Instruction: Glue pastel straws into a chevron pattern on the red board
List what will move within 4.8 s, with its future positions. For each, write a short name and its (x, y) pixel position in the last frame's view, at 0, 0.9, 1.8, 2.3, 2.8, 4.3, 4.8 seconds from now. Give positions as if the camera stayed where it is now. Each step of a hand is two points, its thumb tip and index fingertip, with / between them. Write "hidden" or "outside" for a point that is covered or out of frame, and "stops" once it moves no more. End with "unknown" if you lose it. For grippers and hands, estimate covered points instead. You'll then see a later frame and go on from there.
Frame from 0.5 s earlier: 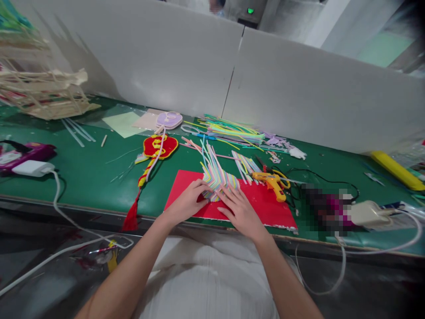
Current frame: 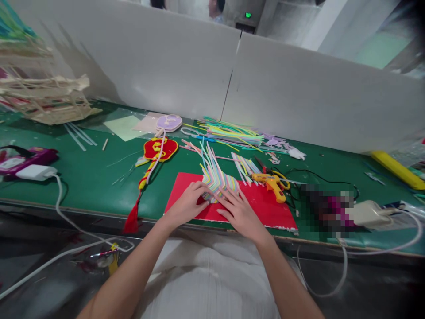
pastel chevron craft piece: (218, 183) (221, 185) (219, 183) (216, 182) (216, 180) (223, 182) (227, 179)
yellow hot glue gun: (272, 184) (271, 182) (281, 179) stops
left hand: (209, 201)/(214, 196) (208, 200)/(214, 198) (207, 199)/(210, 196) (205, 199)/(210, 196) (206, 197)/(209, 195) (213, 178)/(210, 173) (212, 167)/(215, 170)
right hand: (218, 212)/(213, 195) (275, 193)/(279, 191) (246, 179)/(244, 180) (215, 187)/(215, 190) (214, 188)/(216, 191) (239, 175)/(239, 172) (243, 173)/(237, 170)

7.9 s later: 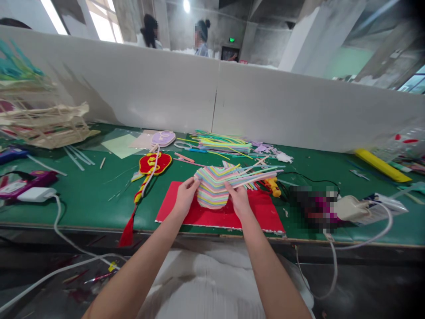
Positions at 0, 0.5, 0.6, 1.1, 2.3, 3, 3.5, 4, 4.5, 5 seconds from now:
left hand: (202, 180)/(202, 180) (201, 180)/(202, 178) (201, 179)/(202, 178) (201, 178)/(204, 182) (199, 180)/(197, 175) (193, 182)/(194, 173) (210, 192)/(214, 183) (213, 193)/(215, 183) (189, 186)/(190, 176) (194, 181)/(189, 172)
right hand: (225, 183)/(225, 175) (226, 182)/(226, 177) (226, 182)/(226, 177) (234, 179)/(233, 173) (230, 180)/(227, 177) (243, 183)/(253, 172) (225, 188)/(223, 178) (220, 189)/(219, 179) (234, 188)/(230, 179) (235, 181)/(238, 179)

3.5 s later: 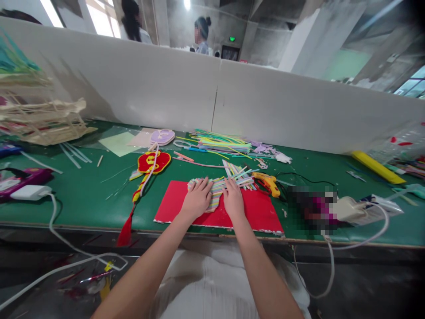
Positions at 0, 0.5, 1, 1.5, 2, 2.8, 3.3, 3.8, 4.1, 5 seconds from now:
left hand: (210, 192)/(214, 183) (212, 193)/(215, 183) (189, 185)/(190, 175) (194, 181)/(189, 171) (195, 179)/(192, 170) (196, 182)/(198, 174) (198, 184)/(203, 182) (197, 191)/(202, 188) stops
right hand: (224, 188)/(223, 177) (220, 188)/(218, 179) (233, 188)/(230, 179) (235, 181)/(238, 179) (224, 183)/(223, 182) (224, 185)/(224, 191) (221, 146)/(222, 145) (220, 146)/(221, 142) (221, 148)/(222, 144) (230, 137)/(230, 136)

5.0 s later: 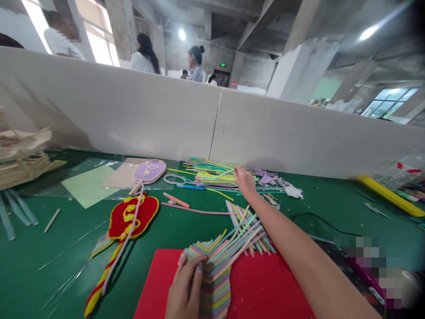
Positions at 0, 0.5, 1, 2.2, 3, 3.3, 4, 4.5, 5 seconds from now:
pastel chevron craft piece: (214, 275) (210, 272) (209, 267) (211, 268) (209, 266) (209, 269) (212, 276) (210, 270) (210, 270)
light green pipe cleaner: hidden (285, 141) (326, 260) (252, 276) (244, 266) (242, 272) (245, 311) (240, 305) (240, 296)
bundle of pastel pipe cleaners: (224, 178) (226, 210) (225, 205) (232, 179) stops
left hand: (199, 270)/(205, 260) (187, 262)/(191, 250) (184, 262)/(189, 251) (192, 289)/(191, 278) (179, 266)/(186, 256) (179, 267)/(188, 257) (188, 306)/(191, 272) outside/(204, 285) (197, 298)/(189, 266)
right hand: (234, 172)/(235, 169) (276, 145)/(270, 144) (225, 201)/(225, 196) (238, 278)/(235, 281) (237, 274)/(235, 275) (237, 276)/(235, 279) (231, 308)/(232, 310) (230, 309)/(230, 310) (228, 301)/(228, 303)

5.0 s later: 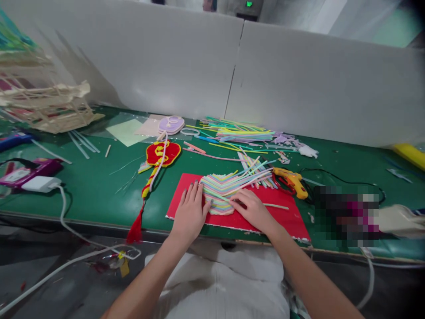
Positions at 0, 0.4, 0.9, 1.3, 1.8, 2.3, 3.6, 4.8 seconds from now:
light green pipe cleaner: (240, 202) (235, 197) (232, 195) (229, 204) (231, 203) (232, 202) (233, 194) (227, 191)
left hand: (209, 201)/(203, 185) (209, 199)/(202, 182) (206, 203)/(208, 185) (206, 204)/(210, 186) (210, 208)/(214, 194) (209, 205)/(209, 189) (216, 212)/(218, 193) (216, 213)/(218, 193)
right hand: (231, 202)/(231, 204) (231, 196)/(231, 198) (231, 193)/(229, 194) (228, 199)/(227, 204) (227, 199)/(227, 203) (227, 200)/(226, 203) (227, 194)/(224, 193) (225, 189)/(223, 191)

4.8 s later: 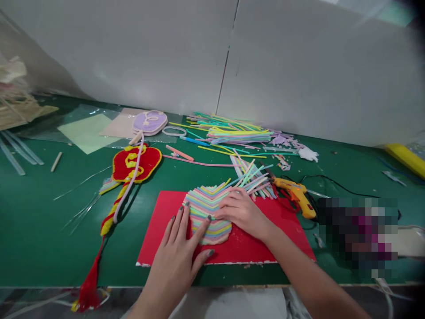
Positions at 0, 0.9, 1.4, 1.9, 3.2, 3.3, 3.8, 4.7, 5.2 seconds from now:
light green pipe cleaner: (222, 215) (228, 211) (231, 210) (233, 209) (232, 208) (232, 208) (232, 208) (228, 212) (240, 204)
left hand: (208, 247)/(210, 220) (208, 246)/(210, 219) (208, 246)/(210, 220) (208, 246)/(210, 219) (206, 246)/(210, 219) (206, 245)/(210, 218) (181, 217)/(184, 203) (177, 208)/(185, 195) (181, 221)/(179, 201)
right hand: (219, 216)/(217, 217) (227, 210)/(228, 210) (228, 213)/(233, 215) (226, 211)/(231, 213) (231, 243)/(229, 213) (230, 242)/(228, 213) (229, 242)/(227, 213) (226, 248)/(222, 222) (212, 230)/(200, 214)

